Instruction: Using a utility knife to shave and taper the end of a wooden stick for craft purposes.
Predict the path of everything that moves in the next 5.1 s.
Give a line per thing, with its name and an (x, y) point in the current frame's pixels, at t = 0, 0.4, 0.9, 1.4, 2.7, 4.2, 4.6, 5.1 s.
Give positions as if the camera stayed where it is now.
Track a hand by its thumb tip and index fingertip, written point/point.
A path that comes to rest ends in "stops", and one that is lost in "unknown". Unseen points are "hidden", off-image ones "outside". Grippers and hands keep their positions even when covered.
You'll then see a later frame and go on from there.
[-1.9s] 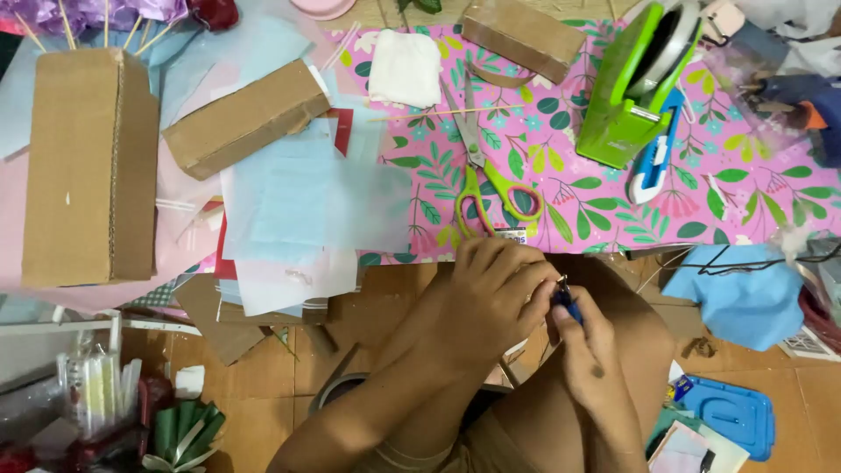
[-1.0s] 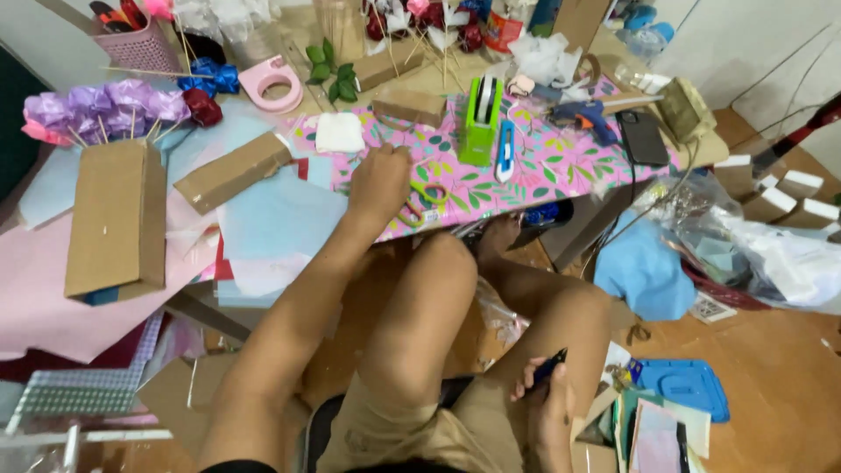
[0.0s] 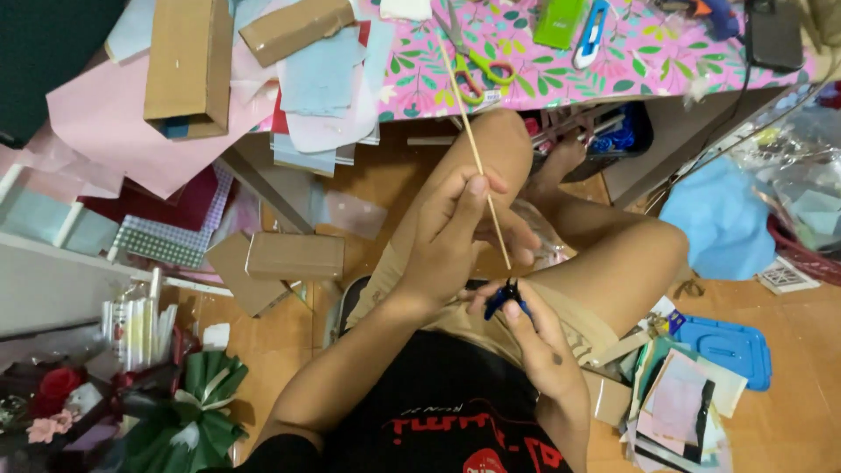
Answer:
thin wooden stick: (473, 148) (466, 154) (479, 162) (484, 165) (463, 168) (518, 162) (477, 173) (478, 173)
blue-handled cutting pliers: (507, 297) (491, 306) (486, 311) (482, 310) (473, 309) (509, 305) (495, 316) (492, 315)
left hand: (481, 179)/(503, 200) (474, 191)/(503, 210) (485, 203)/(512, 226) (489, 204)/(514, 224) (469, 203)/(496, 221) (492, 277)/(508, 278) (480, 289)/(487, 296) (474, 290)/(484, 297)
right hand: (506, 300)/(477, 301) (495, 312)/(460, 322) (487, 318)/(457, 324) (482, 314)/(455, 333) (471, 314)/(448, 331) (499, 304)/(495, 318) (486, 316)/(471, 313) (486, 315)/(469, 322)

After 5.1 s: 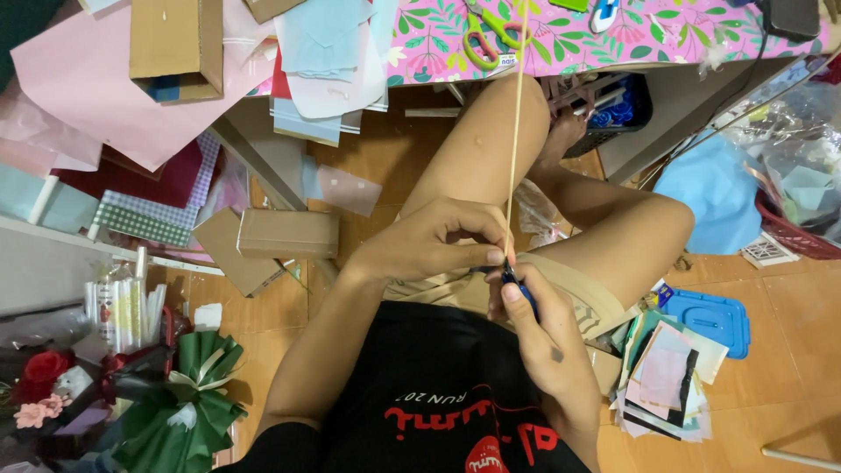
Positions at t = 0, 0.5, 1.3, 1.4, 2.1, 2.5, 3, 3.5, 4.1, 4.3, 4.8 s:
thin wooden stick: (516, 129) (504, 126) (503, 125) (505, 125) (512, 126) (509, 126) (520, 121) (559, 142) (558, 137) (567, 140) (569, 142)
blue-handled cutting pliers: (515, 282) (511, 283) (503, 283) (504, 284) (504, 284) (501, 284) (506, 282) (534, 284) (529, 286) (535, 288) (540, 288)
left hand: (503, 256)/(511, 264) (500, 261)/(504, 270) (498, 261)/(498, 272) (500, 261)/(498, 270) (501, 263)/(498, 273) (501, 259)/(499, 268) (508, 258)/(503, 266) (538, 258)/(539, 269) (533, 259)/(533, 272) (536, 260)/(540, 268) (545, 263)/(542, 273)
right hand: (511, 282)/(489, 291) (508, 285)/(482, 288) (507, 286)/(477, 296) (510, 286)/(481, 292) (510, 287)/(478, 290) (510, 286)/(479, 294) (514, 281)/(480, 289) (550, 285)/(507, 303) (547, 287)/(504, 305) (553, 289)/(513, 314) (558, 289)/(520, 318)

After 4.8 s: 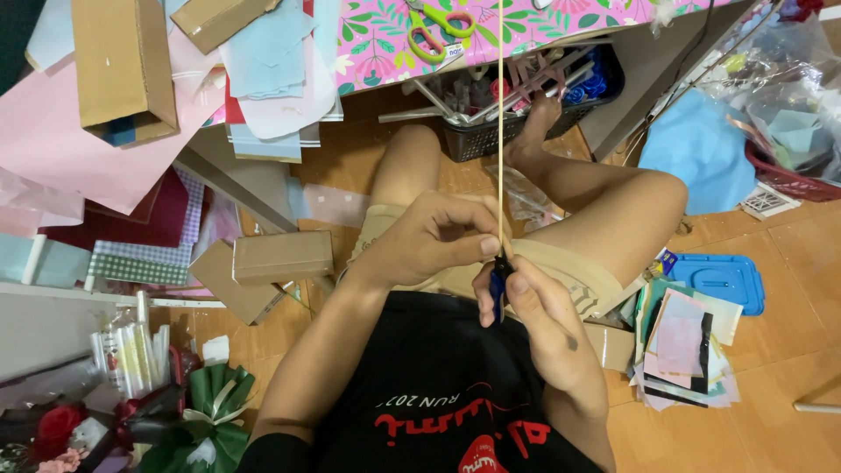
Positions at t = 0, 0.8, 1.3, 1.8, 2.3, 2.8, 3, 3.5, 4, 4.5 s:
thin wooden stick: (501, 124) (488, 121) (505, 124) (514, 123) (519, 124) (514, 124) (519, 124) (514, 124) (518, 111) (522, 101)
left hand: (497, 249)/(500, 260) (505, 220)/(504, 247) (510, 230)/(511, 256) (512, 229)/(514, 259) (512, 232)/(514, 263) (508, 232)/(509, 265) (511, 233)/(510, 262) (508, 230)/(507, 260) (510, 229)/(510, 257) (517, 225)/(516, 253)
right hand: (515, 274)/(488, 309) (515, 272)/(481, 285) (515, 279)/(479, 300) (518, 278)/(497, 313) (518, 279)/(492, 307) (513, 281)/(482, 304) (517, 282)/(496, 308) (518, 279)/(482, 300) (520, 277)/(490, 308) (524, 274)/(495, 305)

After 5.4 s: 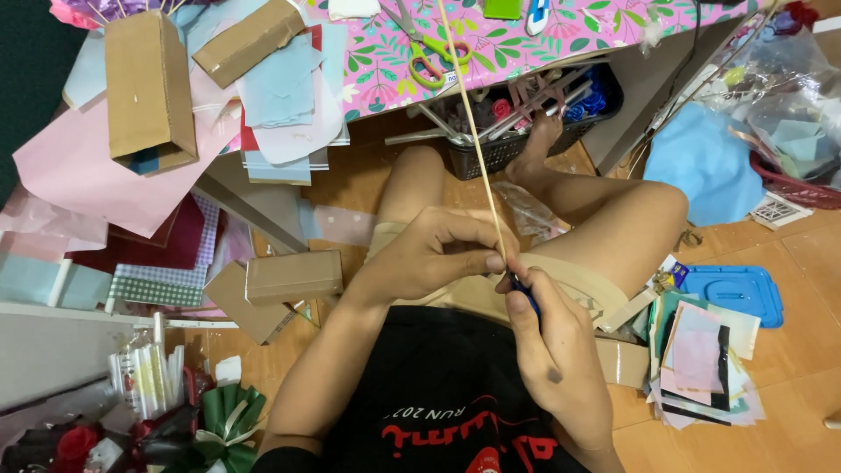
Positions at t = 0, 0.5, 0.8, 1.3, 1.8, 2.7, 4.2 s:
thin wooden stick: (473, 131) (466, 139) (469, 142) (460, 146) (480, 146) (491, 144) (438, 207)
blue-handled cutting pliers: (522, 290) (518, 293) (519, 294) (511, 292) (503, 289) (503, 291) (494, 235)
left hand: (507, 263)/(521, 271) (503, 269)/(516, 274) (504, 269)/(516, 276) (494, 263)/(504, 272) (495, 264)/(509, 275) (498, 260)/(509, 270) (461, 201)/(472, 210)
right hand: (515, 290)/(499, 275) (512, 294)/(502, 293) (514, 294)/(506, 306) (508, 292)/(498, 316) (511, 290)/(491, 313) (516, 288)/(497, 320) (503, 215)/(479, 242)

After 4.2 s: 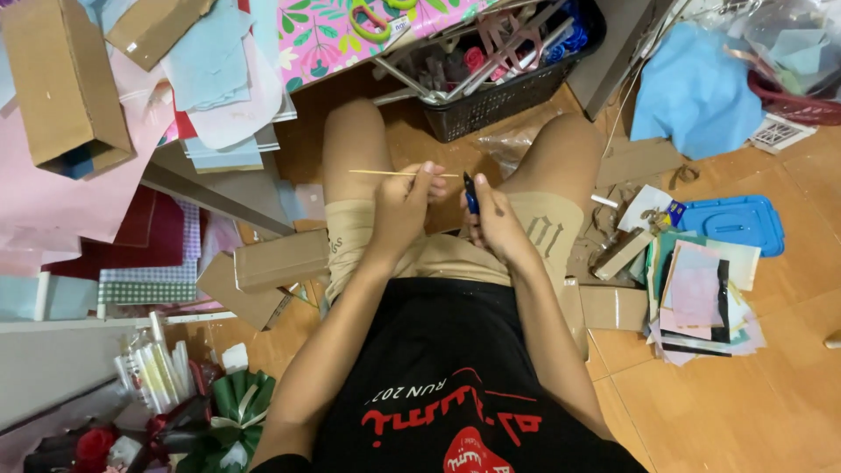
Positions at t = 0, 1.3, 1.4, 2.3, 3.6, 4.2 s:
thin wooden stick: (405, 173) (399, 113) (401, 112) (415, 109) (415, 107) (430, 102)
blue-handled cutting pliers: (470, 197) (472, 240) stops
left hand: (428, 164)/(443, 173) (413, 128)/(452, 125) (423, 129)/(454, 129) (440, 134)/(462, 137) (440, 136)/(461, 154) (452, 132)/(473, 148)
right hand: (478, 175)/(457, 206) (477, 224)/(446, 253) (477, 226)/(443, 249) (478, 222)/(449, 262) (482, 227)/(447, 260) (491, 222)/(448, 255)

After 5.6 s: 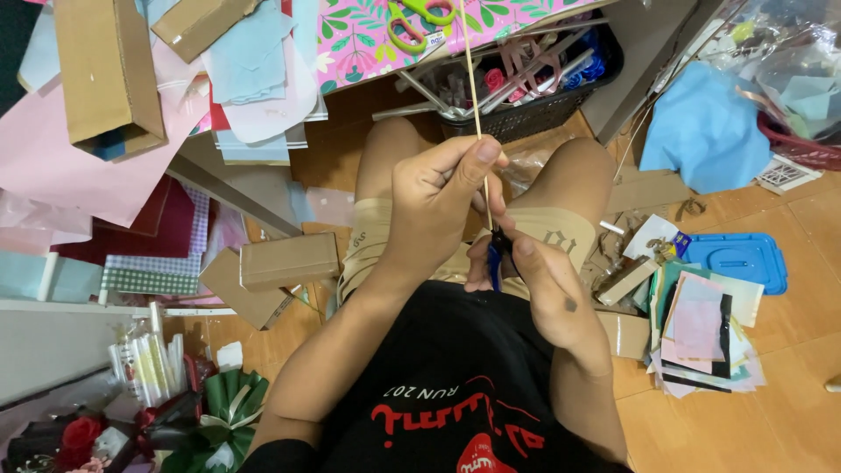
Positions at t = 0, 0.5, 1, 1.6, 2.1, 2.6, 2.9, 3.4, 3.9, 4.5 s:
thin wooden stick: (476, 113) (469, 94) (384, 46) outside outside outside outside outside outside outside
blue-handled cutting pliers: (497, 255) (502, 227) (459, 85) (450, 83) (453, 82) (456, 78) (458, 78) (470, 94) (465, 85) (479, 76)
left hand: (493, 144)/(510, 164) (487, 123)/(504, 143) (447, 56)/(457, 56) outside/(433, 17) (425, 5)/(444, 30) outside/(447, 23) (437, 12)/(460, 29) (443, 16)/(466, 32) (436, 10)/(463, 17) (452, 23)/(463, 27)
right hand: (520, 233)/(469, 251) (517, 210)/(482, 218) (465, 61)/(447, 119) (459, 48)/(432, 88) (464, 51)/(430, 112) (466, 44)/(433, 106) (467, 43)/(436, 111) (481, 64)/(447, 123) (478, 54)/(444, 113) (486, 52)/(484, 114)

